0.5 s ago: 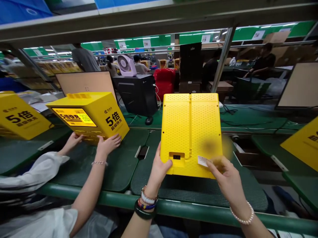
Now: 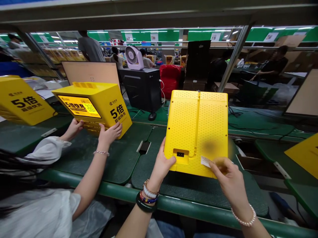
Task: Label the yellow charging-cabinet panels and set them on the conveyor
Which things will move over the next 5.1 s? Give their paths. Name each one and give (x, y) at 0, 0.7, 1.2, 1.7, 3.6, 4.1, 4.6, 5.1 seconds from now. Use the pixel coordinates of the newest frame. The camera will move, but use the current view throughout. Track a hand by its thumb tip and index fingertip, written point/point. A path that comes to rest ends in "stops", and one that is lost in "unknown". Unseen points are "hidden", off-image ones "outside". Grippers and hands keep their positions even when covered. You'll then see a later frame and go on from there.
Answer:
black power cable: hidden hidden hidden hidden hidden hidden (218, 172) (214, 190)
right hand: (209, 163)/(211, 166) (209, 163)/(211, 166) (209, 163)/(211, 167) (209, 163)/(211, 166) (259, 148)/(254, 146) unknown

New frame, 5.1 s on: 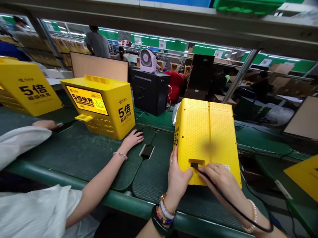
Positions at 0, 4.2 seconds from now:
yellow charging cabinet: (208, 141) (243, 154)
left hand: (189, 169)/(176, 147) (201, 138)/(211, 133)
right hand: (200, 173)/(197, 171) (250, 177)/(247, 175)

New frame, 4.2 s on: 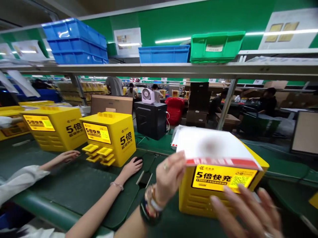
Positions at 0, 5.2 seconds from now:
yellow charging cabinet: (221, 180) (209, 170)
white sticker backing sheet: (214, 145) (176, 138)
left hand: (184, 164)/(190, 159) (182, 171)/(178, 154)

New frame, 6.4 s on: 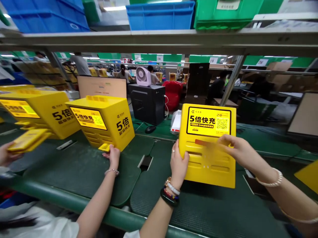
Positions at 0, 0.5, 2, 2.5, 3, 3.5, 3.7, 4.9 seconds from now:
red strip sticker: (208, 144) (201, 142) (199, 141) (200, 141) (201, 140) stops
left hand: (185, 152)/(177, 140) (185, 152)/(179, 139) (185, 153)/(179, 139) (185, 152)/(184, 138) (185, 152)/(185, 138) (185, 153)/(188, 138) stops
right hand: (216, 144)/(219, 147) (204, 140)/(208, 144) (202, 140)/(206, 143) (202, 139)/(206, 143) (203, 139)/(205, 142) (203, 140)/(206, 142) (203, 140)/(205, 142) (204, 138)/(206, 138)

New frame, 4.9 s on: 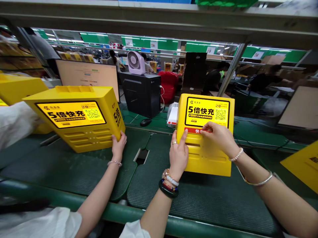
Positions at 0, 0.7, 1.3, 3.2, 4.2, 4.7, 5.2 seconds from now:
yellow charging cabinet: (205, 134) (204, 133) (202, 133) (204, 138) (192, 139) (192, 139) (236, 145)
red strip sticker: (200, 132) (209, 130) (209, 129) (207, 137) (277, 162) stops
left hand: (183, 145)/(186, 130) (183, 141)/(185, 128) (183, 141)/(185, 128) (185, 148)/(172, 134) (169, 156)/(163, 151) unknown
right hand: (202, 131)/(204, 131) (224, 132)/(224, 132) (225, 131)/(225, 129) (226, 138)/(225, 130) (218, 152)/(219, 151) (242, 99)/(243, 103) (264, 114)/(260, 113)

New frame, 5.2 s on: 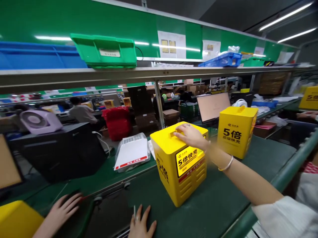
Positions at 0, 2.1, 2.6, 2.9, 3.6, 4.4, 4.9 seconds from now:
small white label: hidden (206, 221) (127, 208) (152, 192) (146, 222) (181, 194) hidden
left hand: (153, 220)/(148, 207) outside outside outside outside unknown
right hand: (175, 133)/(176, 132) outside/(204, 232) outside/(131, 209) (158, 211)/(155, 194) outside/(142, 228) (179, 209)/(183, 193) unknown

